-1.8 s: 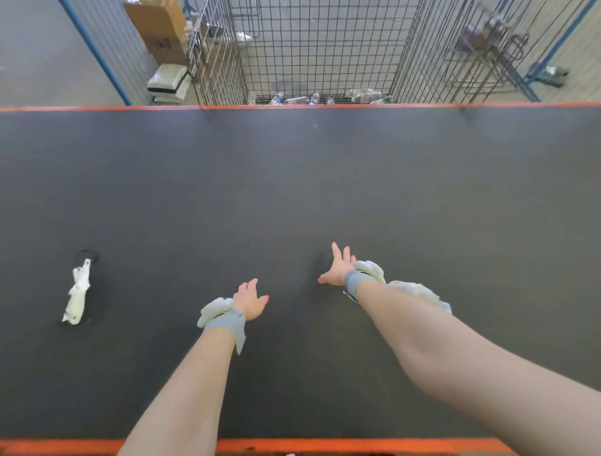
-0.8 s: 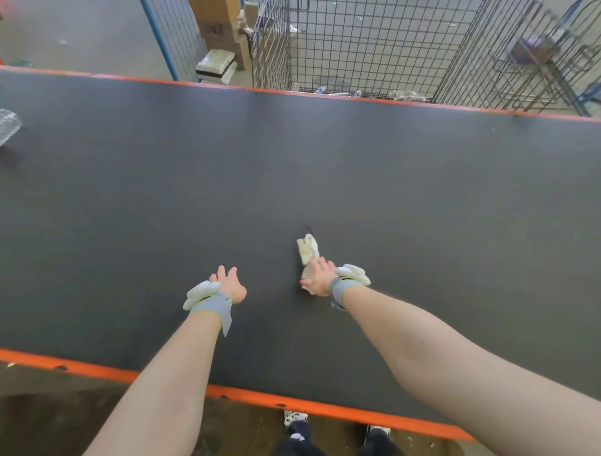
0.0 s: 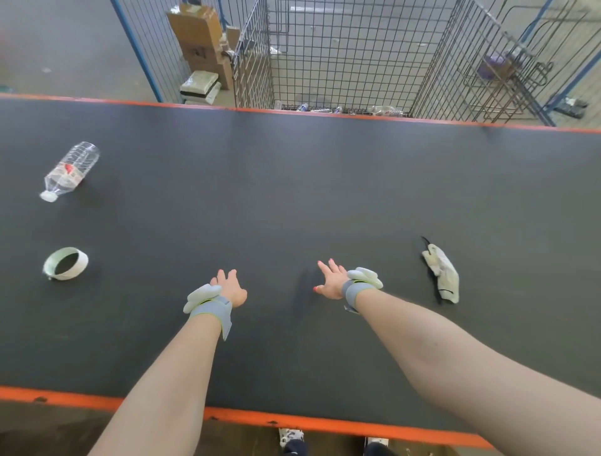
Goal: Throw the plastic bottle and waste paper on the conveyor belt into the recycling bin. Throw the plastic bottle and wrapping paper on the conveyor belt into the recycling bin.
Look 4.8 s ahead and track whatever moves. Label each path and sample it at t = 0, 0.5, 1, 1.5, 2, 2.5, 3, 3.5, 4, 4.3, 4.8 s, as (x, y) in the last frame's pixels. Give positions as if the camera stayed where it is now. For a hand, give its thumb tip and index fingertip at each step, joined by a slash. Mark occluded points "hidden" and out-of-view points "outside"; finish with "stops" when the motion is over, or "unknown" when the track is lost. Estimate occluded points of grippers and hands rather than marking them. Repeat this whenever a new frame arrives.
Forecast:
clear bottle with white cap and red-white label: (71, 170) (71, 170) (71, 170) (71, 170) (339, 110) hidden hidden hidden hidden hidden hidden
red-capped water bottle: hidden hidden hidden hidden hidden (143, 198) (143, 198) (284, 236) (330, 158) (337, 83) hidden
left hand: (241, 291)/(229, 270) (214, 297)/(190, 264) (238, 281)/(238, 267) (263, 215)/(249, 204) (297, 175)/(284, 165) (304, 181)/(290, 169) (279, 240)/(269, 221) (248, 243)/(241, 228) (284, 204)/(275, 191) (294, 185)/(285, 174) (296, 216)/(285, 204)
right hand: (316, 287)/(322, 262) (297, 282)/(301, 255) (293, 259)/(297, 233) (296, 211)/(310, 191) (327, 125)/(346, 121) (313, 158)/(328, 143) (319, 249)/(333, 233) (271, 247)/(289, 221) (324, 159)/(344, 146) (325, 83)/(342, 83) (326, 200)/(339, 184)

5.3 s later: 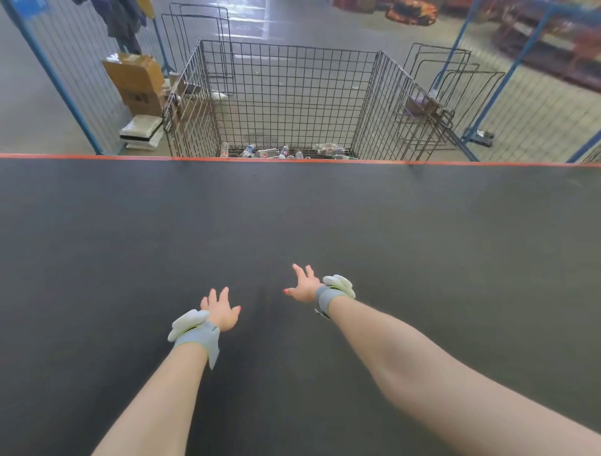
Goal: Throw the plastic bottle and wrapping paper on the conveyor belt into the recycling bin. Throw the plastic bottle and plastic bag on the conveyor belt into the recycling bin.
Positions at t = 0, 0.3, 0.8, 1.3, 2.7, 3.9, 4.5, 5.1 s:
cola bottle with red label: hidden hidden (45, 342) (45, 342) (267, 134) hidden hidden hidden
clear bottle with red-orange label: hidden hidden hidden hidden (20, 267) (210, 301) (241, 209) hidden
left hand: (235, 305)/(221, 287) (231, 323)/(215, 302) (212, 333)/(194, 312) (135, 344)/(125, 314) (224, 254)/(218, 236) (216, 333)/(195, 302) (255, 214)/(241, 206) (256, 215)/(235, 213)
right hand: (284, 291)/(296, 266) (291, 315)/(301, 286) (282, 321)/(290, 290) (213, 338)/(233, 297) (253, 176)/(272, 175) (236, 306)/(256, 277) (287, 237)/(303, 219) (275, 216)/(290, 200)

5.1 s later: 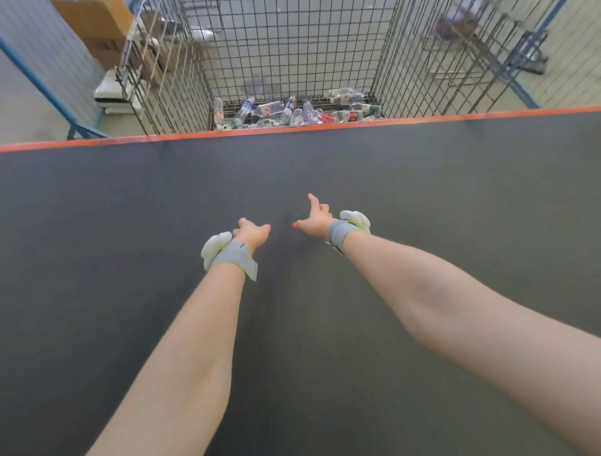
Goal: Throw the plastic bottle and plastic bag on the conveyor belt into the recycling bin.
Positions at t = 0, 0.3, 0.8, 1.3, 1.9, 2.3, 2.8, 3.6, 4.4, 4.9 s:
clear bottle with red-orange label: hidden hidden outside outside (229, 364) (240, 140) (298, 100) hidden hidden hidden
clear bottle with red-orange label: hidden hidden hidden hidden hidden hidden hidden outside outside (284, 312)
left hand: (267, 227)/(238, 221) (247, 284)/(218, 275) (221, 401)/(187, 385) (192, 455)/(144, 413) (249, 346)/(216, 317) (242, 119)/(217, 143) (261, 248)/(229, 224) (241, 431)/(223, 393) (145, 441)/(137, 413) (232, 320)/(235, 298)
right hand: (294, 225)/(312, 197) (298, 278)/(315, 242) (303, 384)/(326, 337) (272, 420)/(297, 359) (305, 335)/(325, 290) (284, 163)/(305, 135) (289, 219)/(311, 184) (325, 404)/(345, 346) (213, 409)/(248, 360) (293, 296)/(306, 272)

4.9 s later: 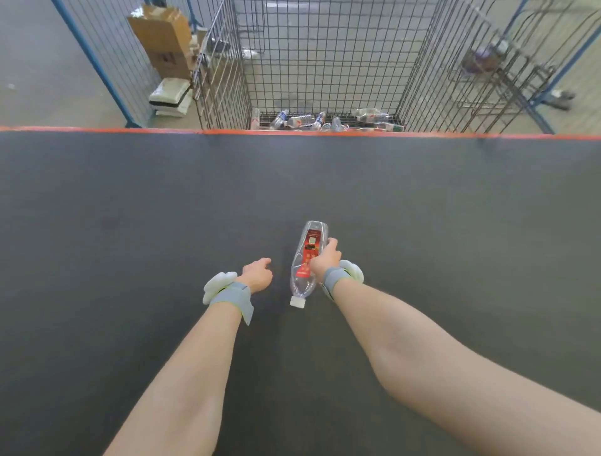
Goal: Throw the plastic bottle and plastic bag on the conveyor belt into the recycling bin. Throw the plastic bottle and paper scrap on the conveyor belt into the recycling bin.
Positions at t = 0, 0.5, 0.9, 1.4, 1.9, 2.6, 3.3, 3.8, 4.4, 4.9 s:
clear bottle with red-orange label: (309, 260) (325, 101) hidden hidden hidden hidden hidden hidden hidden hidden
clear bottle with white cap and pale label: hidden hidden hidden outside outside (264, 294) (325, 95) hidden hidden hidden
left hand: (264, 271)/(266, 258) (278, 212)/(271, 200) (265, 271)/(254, 250) (277, 358)/(265, 323) (220, 370)/(194, 330) (251, 313)/(227, 280) (319, 153)/(284, 138) (295, 269)/(268, 243) (259, 339)/(234, 311) (178, 328)/(162, 303)
right hand: (313, 261)/(326, 245) (312, 130)/(325, 134) (306, 245)/(322, 230) (355, 341)/(376, 309) (299, 350)/(313, 308) (311, 291)/(318, 259) (326, 153)/(336, 127) (315, 253)/(325, 223) (323, 344)/(340, 310) (268, 322)/(288, 294)

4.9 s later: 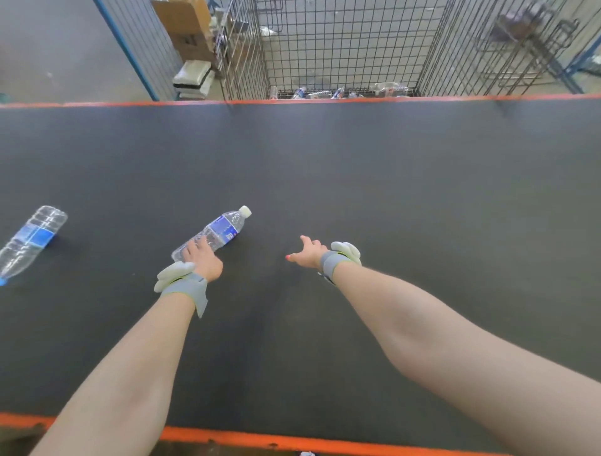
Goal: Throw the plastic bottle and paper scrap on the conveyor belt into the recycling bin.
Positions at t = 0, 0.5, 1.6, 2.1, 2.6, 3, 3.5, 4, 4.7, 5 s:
white-capped bottle with dark blue label: (212, 235) (284, 231) (339, 74) hidden hidden hidden hidden hidden hidden hidden
blue-capped bottle with light blue label: (30, 243) (30, 243) (315, 75) hidden hidden hidden hidden hidden hidden hidden
slim clear bottle with purple cap: hidden hidden (157, 192) (157, 192) (157, 192) (332, 232) (343, 101) hidden hidden hidden
clear bottle with yellow-blue label: hidden hidden hidden hidden hidden hidden hidden (106, 181) (106, 181) (230, 226)
left hand: (212, 259)/(198, 239) (226, 245)/(218, 224) (300, 81)/(292, 91) (292, 181)/(272, 175) (262, 258)/(254, 246) (261, 261)/(252, 248) (283, 188)/(268, 175) (280, 188)/(264, 178) (255, 252)/(230, 233) (238, 254)/(210, 231)
right hand: (287, 257)/(305, 238) (274, 231)/(309, 215) (338, 59)/(351, 73) (312, 157)/(331, 156) (286, 243)/(314, 230) (329, 256)/(344, 223) (325, 113)/(350, 104) (310, 134)/(331, 121) (302, 236)/(315, 214) (301, 233)/(313, 210)

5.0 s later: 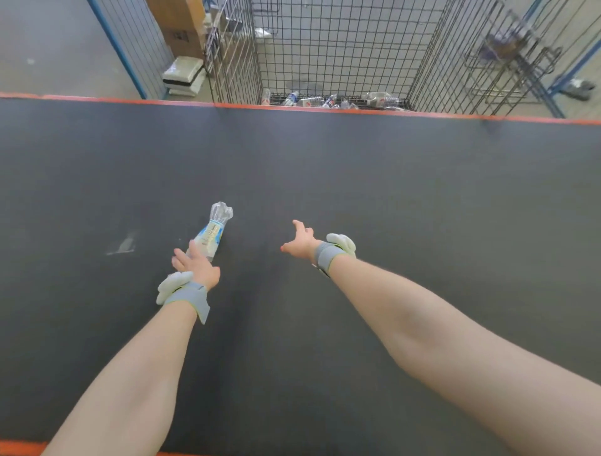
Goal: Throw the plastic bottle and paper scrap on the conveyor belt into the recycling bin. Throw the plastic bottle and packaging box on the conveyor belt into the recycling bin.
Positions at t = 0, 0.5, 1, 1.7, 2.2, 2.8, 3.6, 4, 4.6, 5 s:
clear bottle with yellow-blue label: (209, 236) (275, 181) (296, 92) hidden hidden hidden hidden hidden hidden hidden
blue-capped bottle with light blue label: hidden hidden hidden hidden hidden (5, 254) (5, 254) (5, 254) (291, 128) (301, 85)
left hand: (216, 267)/(188, 242) (281, 187)/(264, 185) (304, 134)/(271, 130) (273, 231)/(245, 215) (273, 264)/(244, 244) (262, 274)/(231, 250) (213, 279)/(184, 257) (181, 280)/(163, 261) (238, 184)/(222, 170) (262, 179)/(247, 166)
right hand: (283, 248)/(295, 223) (323, 181)/(336, 161) (317, 135)/(333, 119) (306, 229)/(320, 208) (313, 258)/(326, 228) (308, 273)/(323, 238) (275, 274)/(290, 240) (241, 276)/(260, 245) (280, 139)/(305, 133) (288, 103)/(314, 100)

